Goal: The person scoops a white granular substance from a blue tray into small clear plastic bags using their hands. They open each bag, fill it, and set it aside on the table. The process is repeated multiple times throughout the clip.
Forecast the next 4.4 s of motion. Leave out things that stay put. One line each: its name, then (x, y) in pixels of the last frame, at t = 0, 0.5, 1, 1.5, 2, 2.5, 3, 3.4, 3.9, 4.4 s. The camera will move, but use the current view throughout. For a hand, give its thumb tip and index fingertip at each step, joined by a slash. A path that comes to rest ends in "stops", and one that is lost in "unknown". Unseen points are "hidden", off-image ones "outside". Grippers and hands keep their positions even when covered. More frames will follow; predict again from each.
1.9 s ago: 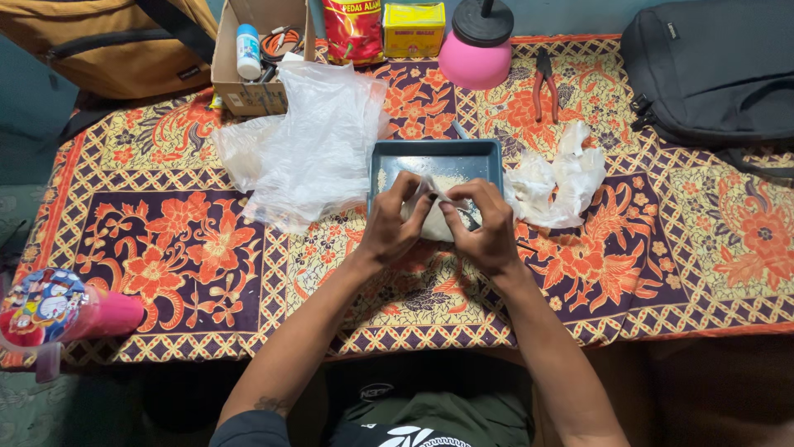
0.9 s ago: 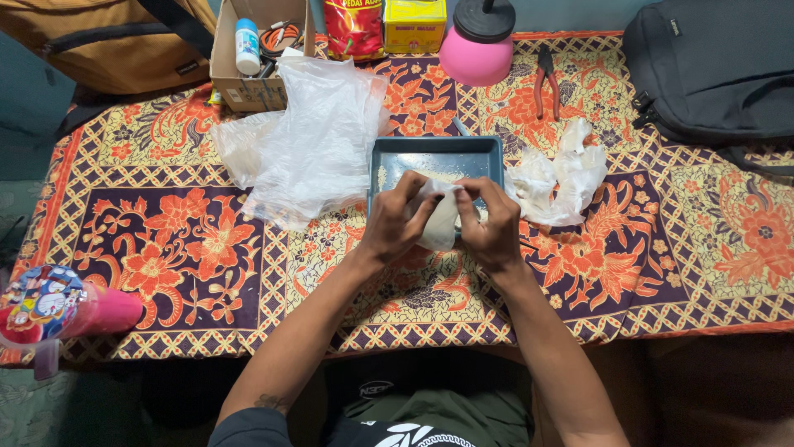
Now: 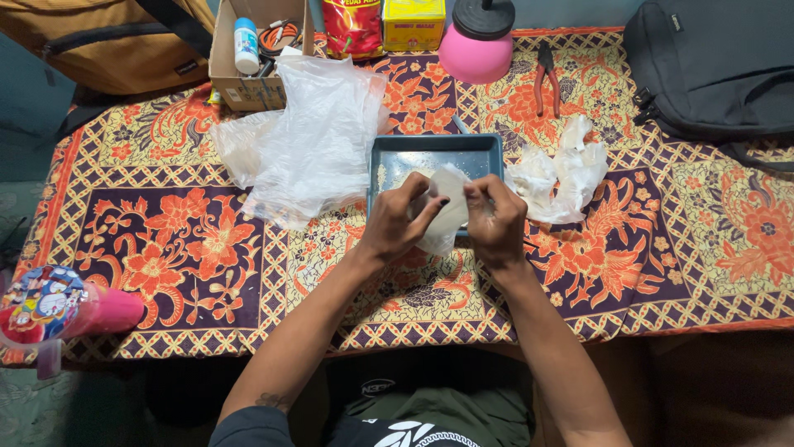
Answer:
small clear plastic bag: (444, 211) (450, 198) (436, 184) (439, 185) (440, 182) (441, 188) (416, 179) (415, 162) (437, 158) (454, 179)
left hand: (443, 202)/(429, 192) (438, 208)/(427, 202) (393, 159)/(396, 163) (383, 153)/(383, 159) (376, 150)/(375, 156) (379, 150)/(375, 153) (354, 134)/(347, 132) (380, 106)/(366, 96) (442, 112)/(428, 90) (506, 142)/(489, 118)
right hand: (466, 183)/(472, 191) (474, 187)/(495, 197) (485, 173)/(488, 180) (511, 163)/(506, 164) (503, 168)/(501, 183) (511, 167)/(505, 181) (458, 185)/(472, 184) (453, 188)/(466, 183) (457, 183)/(471, 179) (457, 184)/(477, 182)

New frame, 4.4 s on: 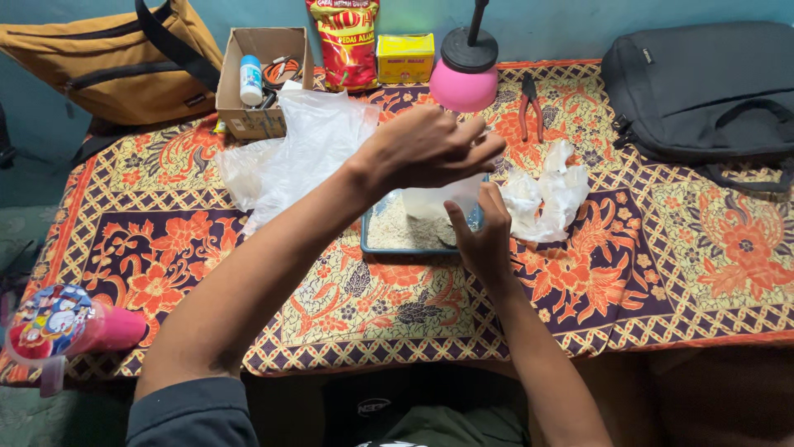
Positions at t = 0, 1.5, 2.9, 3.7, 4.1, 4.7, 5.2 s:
small clear plastic bag: (444, 196) (498, 168) (485, 176) (486, 168) (432, 172) (314, 145) (334, 169)
small clear plastic bag: (521, 204) (521, 204) (521, 204) (521, 204) (521, 204) (510, 198) (485, 195)
left hand: (490, 162)/(474, 140) (412, 202)/(418, 173) (418, 198)/(414, 198) (410, 199)/(407, 161) (387, 182)/(383, 162) (297, 169)/(284, 152) (432, 219)/(435, 197)
right hand: (447, 201)/(467, 199) (484, 188)/(491, 185) (477, 193)/(486, 183) (479, 190)/(481, 188) (459, 193)/(480, 176) (517, 204)/(517, 191) (504, 198)/(491, 188)

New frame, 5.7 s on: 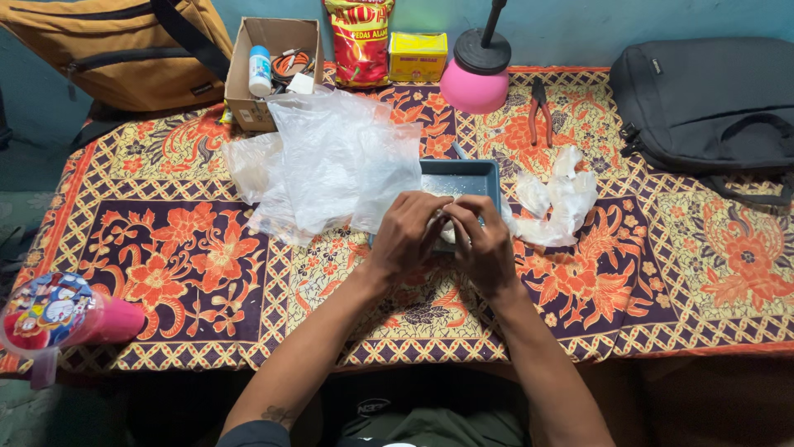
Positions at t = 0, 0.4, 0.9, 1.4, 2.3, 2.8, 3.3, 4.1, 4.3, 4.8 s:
small clear plastic bag: (360, 168) (360, 168) (307, 143) (276, 158) (290, 159) stops
left hand: (448, 219)/(448, 198) (448, 220)/(442, 208) (384, 178)/(371, 147) (354, 183)/(356, 149) (447, 227)/(440, 225) (434, 208)/(429, 203) (437, 212)/(435, 205) (439, 211)/(436, 214) (437, 209)/(431, 213) (437, 209)/(436, 205)
right hand: (451, 217)/(449, 206) (471, 215)/(467, 206) (467, 213)/(463, 206) (468, 211)/(463, 203) (479, 212)/(473, 204) (457, 214)/(468, 185) (450, 217)/(449, 199) (446, 216)/(450, 205) (449, 214)/(454, 206) (442, 223)/(462, 222)

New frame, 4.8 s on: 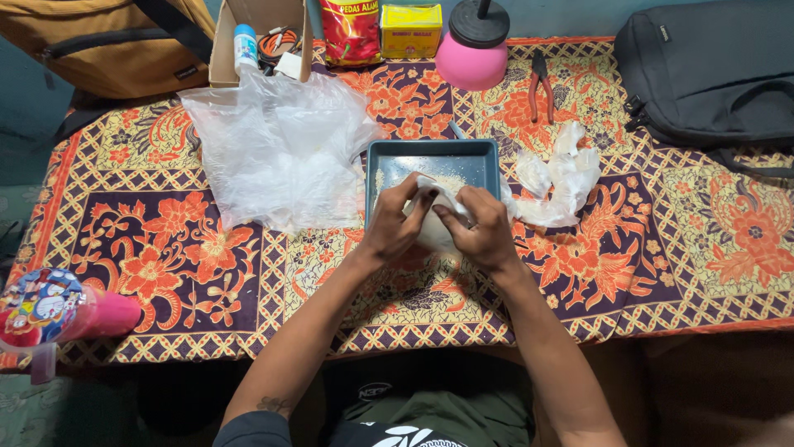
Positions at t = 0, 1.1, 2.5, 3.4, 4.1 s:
small clear plastic bag: (438, 215) (437, 194) (393, 148) (438, 147) (492, 192)
left hand: (433, 195)/(432, 191) (410, 172)/(400, 184) (333, 88)/(328, 95) (432, 100)/(420, 92) (550, 146)/(533, 138)
right hand: (438, 209)/(459, 208) (461, 188)/(462, 190) (446, 191)/(463, 192) (459, 186)/(478, 166) (460, 183)/(474, 177)

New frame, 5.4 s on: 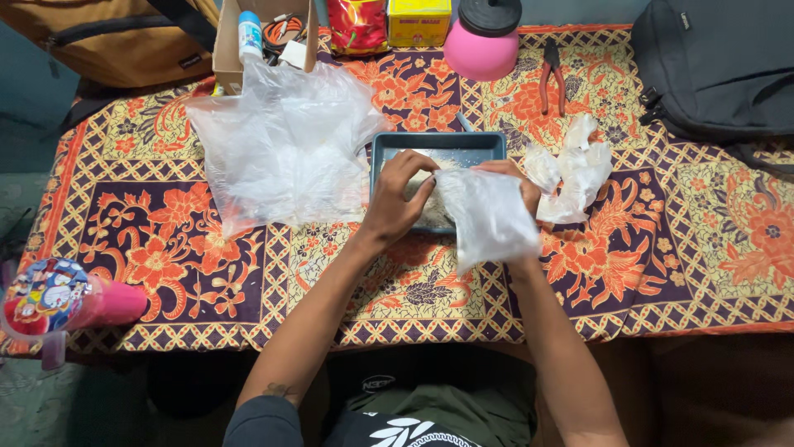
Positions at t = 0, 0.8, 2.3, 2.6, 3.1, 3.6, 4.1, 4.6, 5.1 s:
small clear plastic bag: (488, 216) (443, 212) (474, 149) (474, 143) (473, 139) stops
left hand: (432, 182)/(431, 172) (409, 171)/(402, 174) (413, 178)/(412, 167) (415, 179)/(414, 168) (424, 180)/(419, 155) (420, 178)/(417, 165) (424, 182)/(422, 170) (423, 174)/(417, 168) (415, 170)/(414, 161)
right hand: (475, 185)/(479, 169) (449, 220)/(431, 203) (504, 126)/(510, 112) (505, 126)/(518, 111) (512, 102)/(520, 98) (501, 110)/(514, 99) (509, 102)/(515, 88) (517, 96)/(524, 84) (520, 93)/(527, 84)

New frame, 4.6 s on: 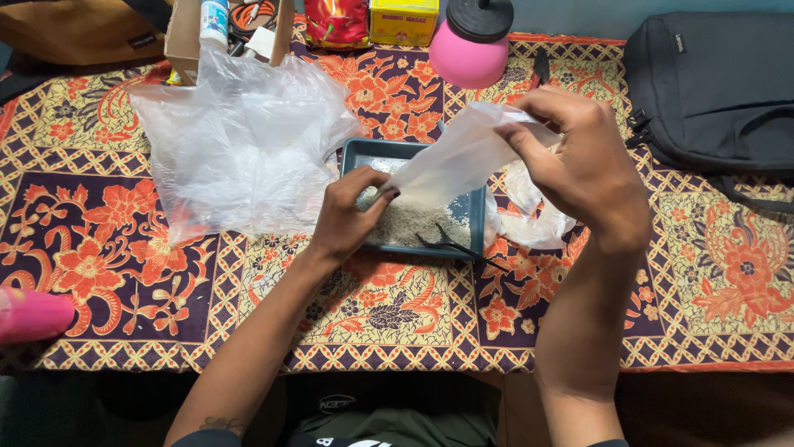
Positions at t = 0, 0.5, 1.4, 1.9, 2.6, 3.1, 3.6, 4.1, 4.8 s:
small clear plastic bag: (454, 159) (450, 160) (448, 160) (313, 101) (335, 146) (347, 175) stops
small clear plastic bag: (561, 163) (561, 163) (561, 163) (561, 163) (555, 168) (485, 154) (409, 183) (418, 187) (413, 198)
left hand: (395, 193)/(389, 186) (387, 187)/(386, 178) (387, 190)/(386, 159) (244, 139)/(236, 124) (371, 192)/(379, 182) (425, 215)/(414, 181) (390, 196)/(385, 182) (404, 210)/(402, 203) (391, 197)/(396, 185)
right hand: (504, 127)/(513, 112) (507, 123)/(515, 113) (494, 130)/(494, 129) (567, 141)/(577, 120) (565, 169)/(562, 158) (498, 147)/(502, 143) (419, 183)/(427, 166) (437, 174)/(446, 164) (426, 196)/(424, 176)

